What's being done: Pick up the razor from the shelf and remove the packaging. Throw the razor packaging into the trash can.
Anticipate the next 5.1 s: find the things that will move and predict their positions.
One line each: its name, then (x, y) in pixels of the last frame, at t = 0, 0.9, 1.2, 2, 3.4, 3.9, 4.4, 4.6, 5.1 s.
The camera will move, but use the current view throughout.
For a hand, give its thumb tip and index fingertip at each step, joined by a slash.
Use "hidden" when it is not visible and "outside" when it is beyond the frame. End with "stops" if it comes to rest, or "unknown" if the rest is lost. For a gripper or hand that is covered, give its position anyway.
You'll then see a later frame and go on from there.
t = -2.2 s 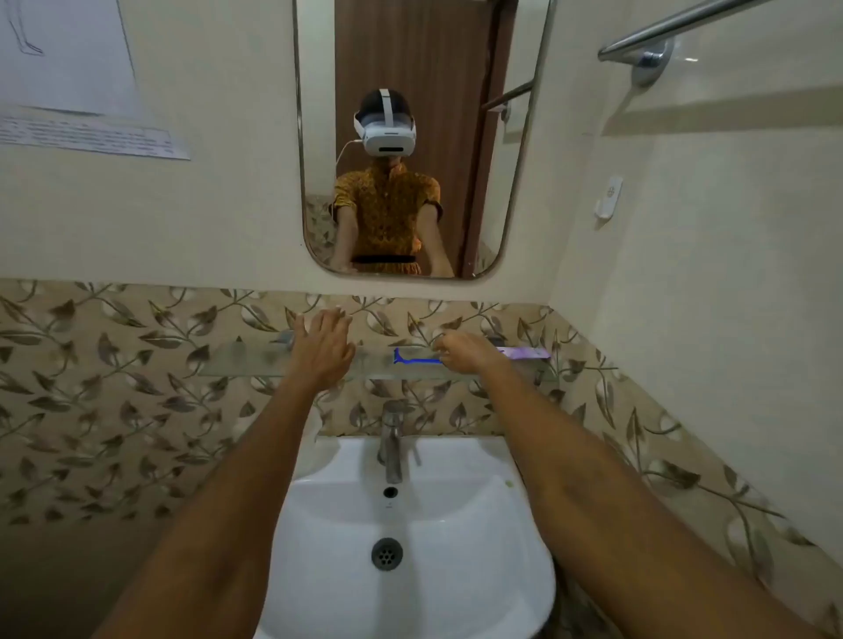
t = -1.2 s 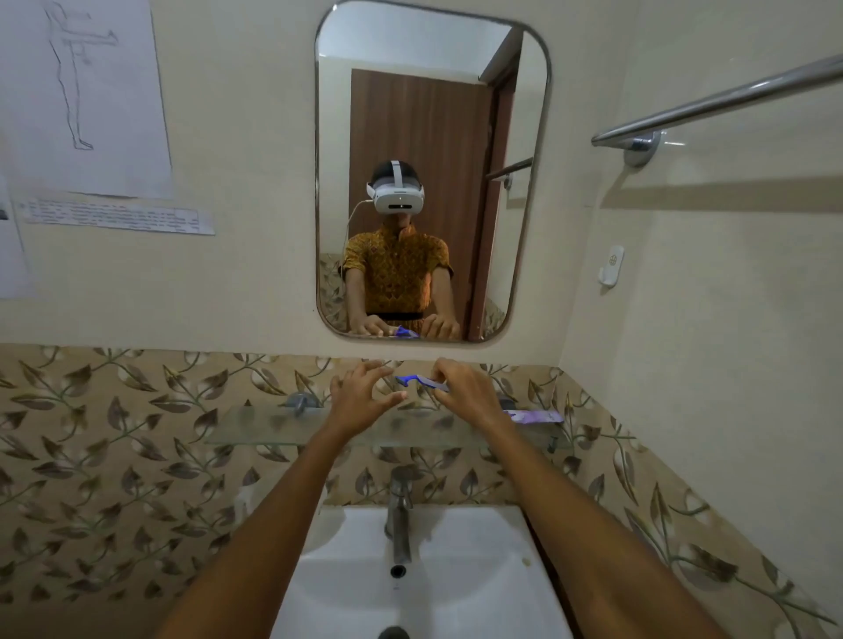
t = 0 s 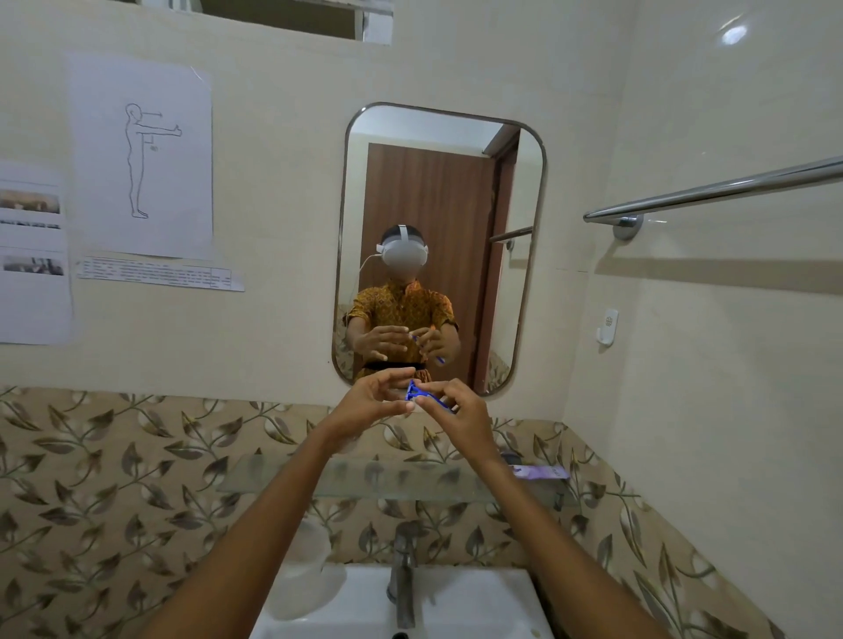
blue razor handle: (436, 401) (438, 389) (433, 385) (458, 466) hidden hidden hidden hidden hidden
dark blue razor cartridge: (410, 390) (416, 378) (407, 382) (361, 467) (358, 476) stops
left hand: (417, 405)/(417, 370) (418, 392)/(425, 369) (413, 397)/(413, 375) (361, 481)/(360, 460) (230, 409)/(217, 383) outside outside outside outside
right hand: (419, 396)/(419, 385) (424, 384)/(423, 381) (431, 385)/(427, 379) (457, 463)/(449, 448) (366, 359)/(366, 350) outside outside outside outside

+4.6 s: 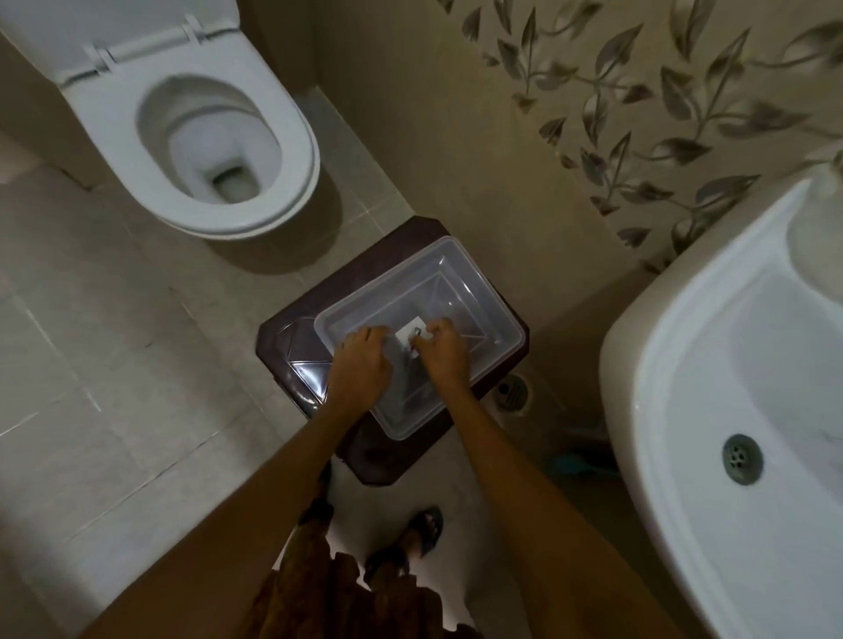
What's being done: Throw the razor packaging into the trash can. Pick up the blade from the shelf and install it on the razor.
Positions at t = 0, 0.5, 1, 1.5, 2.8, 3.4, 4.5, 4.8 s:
blue and silver razor cartridge: (415, 337) (416, 330) (437, 323) (442, 325) (740, 92) hidden hidden hidden
left hand: (377, 353)/(382, 330) (384, 360)/(388, 330) (442, 346)/(444, 297) (456, 355)/(455, 304) outside/(757, 13) unknown
right hand: (413, 338)/(427, 332) (412, 328)/(426, 322) (435, 316)/(416, 307) (438, 316)/(415, 306) outside unknown

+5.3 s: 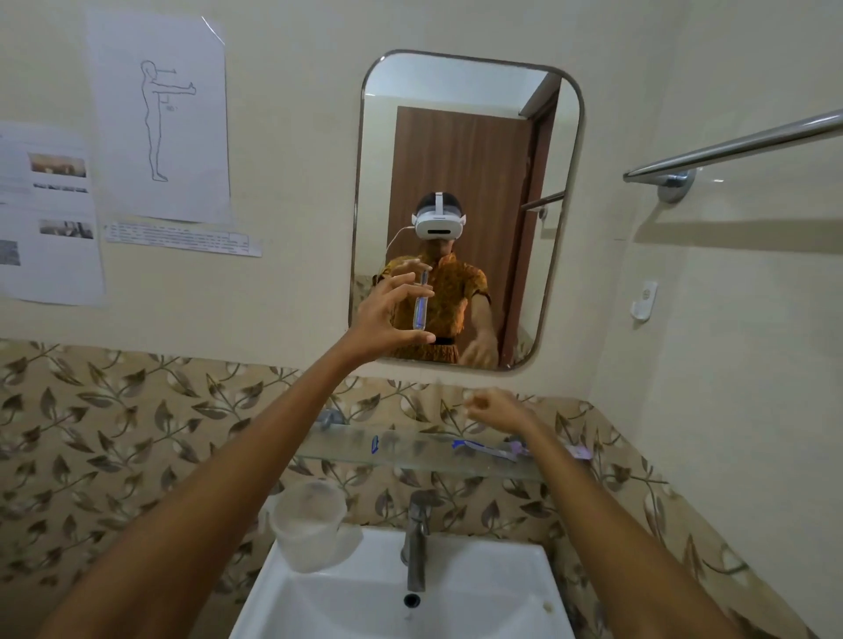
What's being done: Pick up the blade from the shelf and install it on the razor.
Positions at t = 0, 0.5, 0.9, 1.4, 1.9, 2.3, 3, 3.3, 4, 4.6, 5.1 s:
blue razor handle: (485, 449) (478, 442) (444, 338) (428, 306) (424, 310) (417, 338) (416, 341) (419, 345) (421, 344) (430, 351) (429, 346)
blue and silver razor cartridge: (420, 312) (402, 332) (400, 318) (392, 297) (388, 301) (380, 325) (379, 328) (380, 332) (390, 330) (402, 329) (403, 333)
left hand: (434, 337)/(433, 296) (417, 355)/(415, 313) (418, 336)/(414, 297) (405, 311)/(405, 274) (397, 314)/(399, 280) (391, 337)/(392, 304) (391, 343)/(393, 307) (390, 350)/(394, 312) (397, 343)/(399, 316) (404, 343)/(405, 326) (385, 339)/(395, 328)
right hand: (468, 411)/(468, 410) (481, 442)/(477, 440) (445, 348)/(442, 339) (431, 316)/(424, 295) (424, 316)/(415, 294) (415, 345)/(406, 321) (413, 346)/(402, 326) (412, 351)/(404, 330) (413, 345)/(410, 333) (422, 349)/(421, 334) (427, 348)/(420, 339)

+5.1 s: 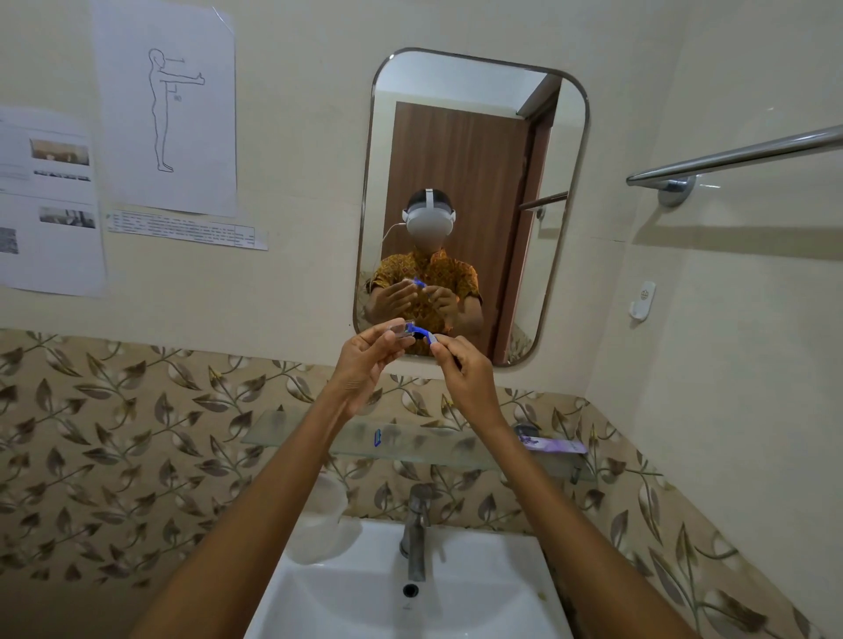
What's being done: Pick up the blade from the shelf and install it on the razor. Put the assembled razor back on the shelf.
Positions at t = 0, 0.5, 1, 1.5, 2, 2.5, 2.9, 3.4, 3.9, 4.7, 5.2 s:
blue razor handle: (433, 341) (453, 363) (446, 376) (425, 367) (409, 368) (402, 371) (409, 371) (452, 383) (454, 430) (466, 433) (466, 433)
dark blue razor cartridge: (378, 437) (378, 437) (378, 437) (378, 437) (378, 437) (378, 437) (378, 437) (378, 437) (378, 437) (383, 431) (374, 416)
blue and silver razor cartridge: (412, 328) (444, 319) (449, 331) (410, 341) (394, 344) (386, 350) (391, 355) (431, 375) (433, 429) hidden hidden
clear plastic blade cover: (402, 333) (387, 341) (391, 349) (392, 351) (395, 347) (388, 351) (391, 355) hidden hidden hidden hidden
left hand: (396, 334)/(404, 323) (372, 336)/(394, 331) (378, 345)/(399, 334) (385, 347)/(397, 332) (383, 347)/(394, 332) (384, 349)/(395, 340) (384, 355)/(393, 344) (373, 374)/(370, 355) (342, 396)/(327, 370) (329, 401)/(316, 376) (305, 414)/(290, 389)
right hand: (436, 343)/(429, 334) (449, 351)/(440, 339) (447, 361)/(435, 347) (416, 374)/(420, 355) (401, 373)/(406, 367) (398, 374)/(398, 370) (405, 378)/(407, 372) (453, 388)/(452, 382) (458, 428)/(455, 426) (378, 444)/(384, 427) (370, 424)/(378, 409)

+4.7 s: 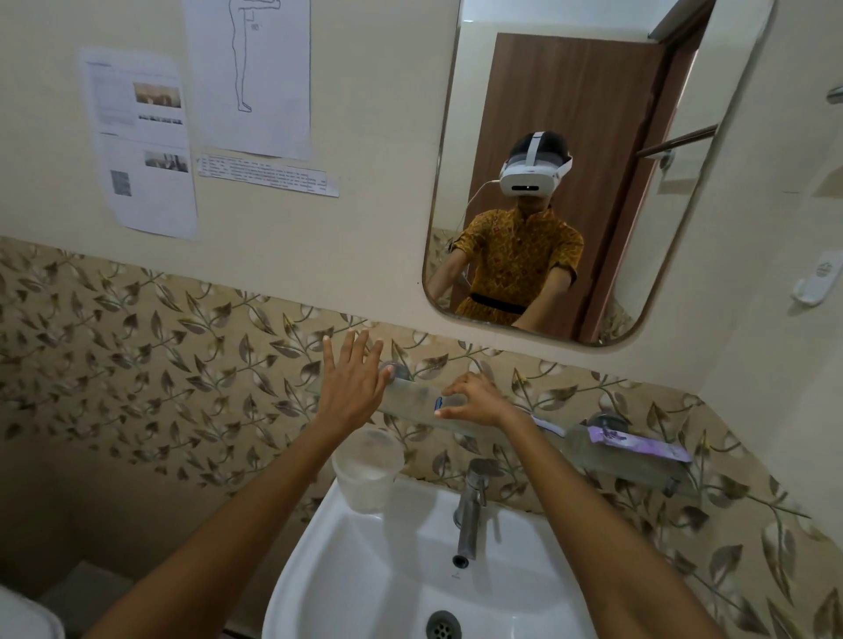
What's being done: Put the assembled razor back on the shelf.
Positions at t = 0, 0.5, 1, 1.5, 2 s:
dark blue razor cartridge: (439, 403) (430, 385) (273, 435) outside outside
left hand: (385, 363)/(375, 335) (360, 374)/(348, 346) (193, 509)/(179, 487) outside outside
right hand: (434, 415)/(443, 397) (427, 392)/(438, 377) (273, 448)/(292, 427) outside outside

